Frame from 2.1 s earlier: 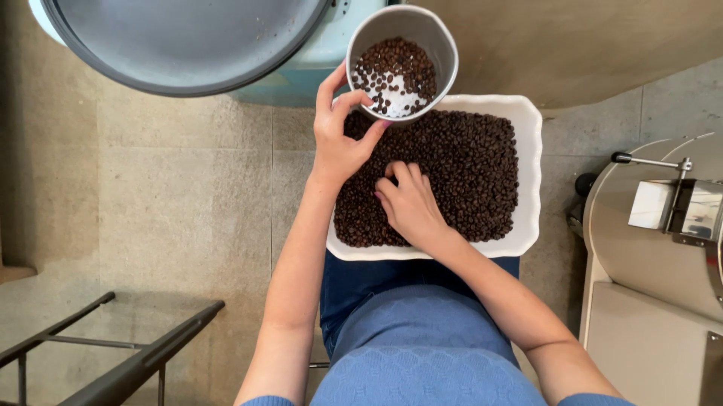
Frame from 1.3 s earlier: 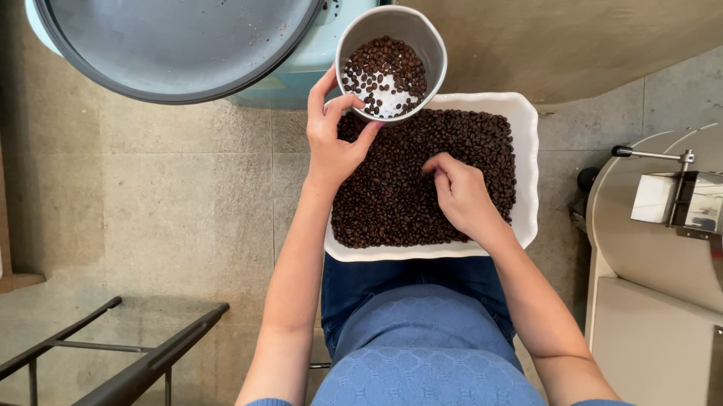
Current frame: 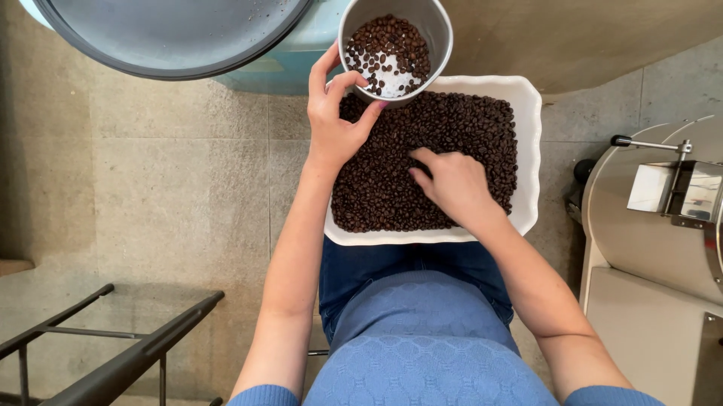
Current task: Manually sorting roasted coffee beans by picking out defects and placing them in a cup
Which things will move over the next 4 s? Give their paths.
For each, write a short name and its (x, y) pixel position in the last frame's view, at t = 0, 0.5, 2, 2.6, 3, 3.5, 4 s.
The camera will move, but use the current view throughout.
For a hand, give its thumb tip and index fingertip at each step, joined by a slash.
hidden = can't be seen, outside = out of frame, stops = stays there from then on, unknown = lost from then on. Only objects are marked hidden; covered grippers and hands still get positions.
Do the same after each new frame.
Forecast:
right hand: (414, 171)/(414, 155) (383, 164)/(381, 153) (399, 190)/(396, 187) (382, 182)/(374, 182) (375, 185)/(369, 175) (369, 189)/(381, 193) (400, 198)/(392, 209)

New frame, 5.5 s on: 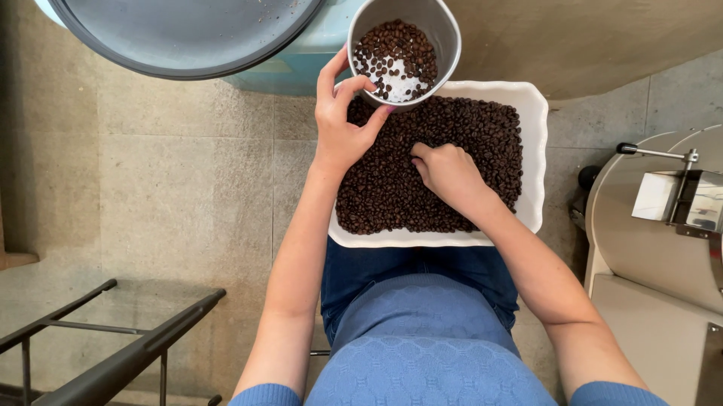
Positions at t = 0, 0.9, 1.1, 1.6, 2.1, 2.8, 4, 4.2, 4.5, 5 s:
right hand: (418, 162)/(416, 158) (414, 197)/(406, 201) (416, 201)/(405, 202) (397, 176)/(388, 172) (363, 192)/(358, 185) (360, 204)/(353, 194) (418, 196)/(409, 198) (408, 205)/(398, 203) (361, 221)/(347, 218) (414, 183)/(406, 168)

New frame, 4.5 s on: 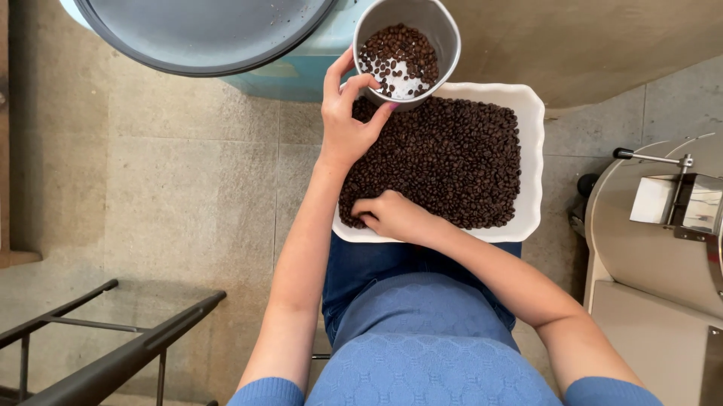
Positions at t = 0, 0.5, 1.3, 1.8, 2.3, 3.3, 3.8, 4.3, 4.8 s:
gray metal cup: (407, 50) (404, 54) (396, 52) (397, 51) (398, 48) (399, 49) (399, 48) (393, 51) (392, 44)
left hand: (392, 98)/(377, 89) (392, 97)/(375, 88) (384, 93)/(370, 85) (385, 94)/(370, 85) (387, 94)/(371, 85) (385, 96)/(370, 85) (387, 98)/(371, 86) (390, 97)/(372, 86) (376, 92)/(359, 78)
right hand: (364, 218)/(350, 215) (415, 182)/(408, 168) (397, 178)/(392, 169) (373, 191)/(370, 180) (374, 192)/(372, 187) (402, 164)/(402, 153) (417, 157)/(409, 161) (389, 39)/(377, 35) (528, 85)/(518, 82)

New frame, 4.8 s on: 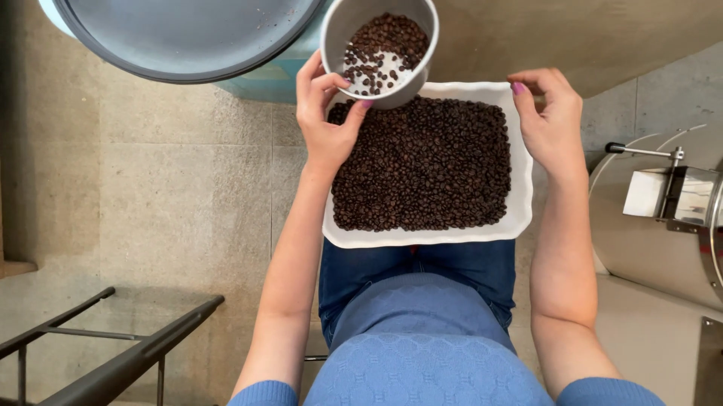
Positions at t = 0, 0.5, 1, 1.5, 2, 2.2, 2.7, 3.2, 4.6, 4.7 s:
gray metal cup: (378, 47) (379, 47) (319, 40) (256, 28) (262, 26) (270, 24) (267, 26) (243, 3) stops
left hand: (365, 95)/(347, 82) (364, 95)/(346, 85) (322, 88)/(304, 84) (272, 66)/(252, 66) (269, 43)/(256, 38) (266, 16)/(244, 12) (259, 11)/outside (312, 101)/(324, 93) (381, 106)/(379, 126) (379, 107)/(382, 127)
right hand: (518, 84)/(508, 81) (436, 154)/(458, 124) (403, 191)/(399, 166) (459, 163)/(449, 149) (403, 208)/(388, 188) (413, 194)/(402, 175) (351, 191)/(339, 178) (395, 186)/(385, 173) (418, 144)/(410, 138) (411, 139)/(404, 134)

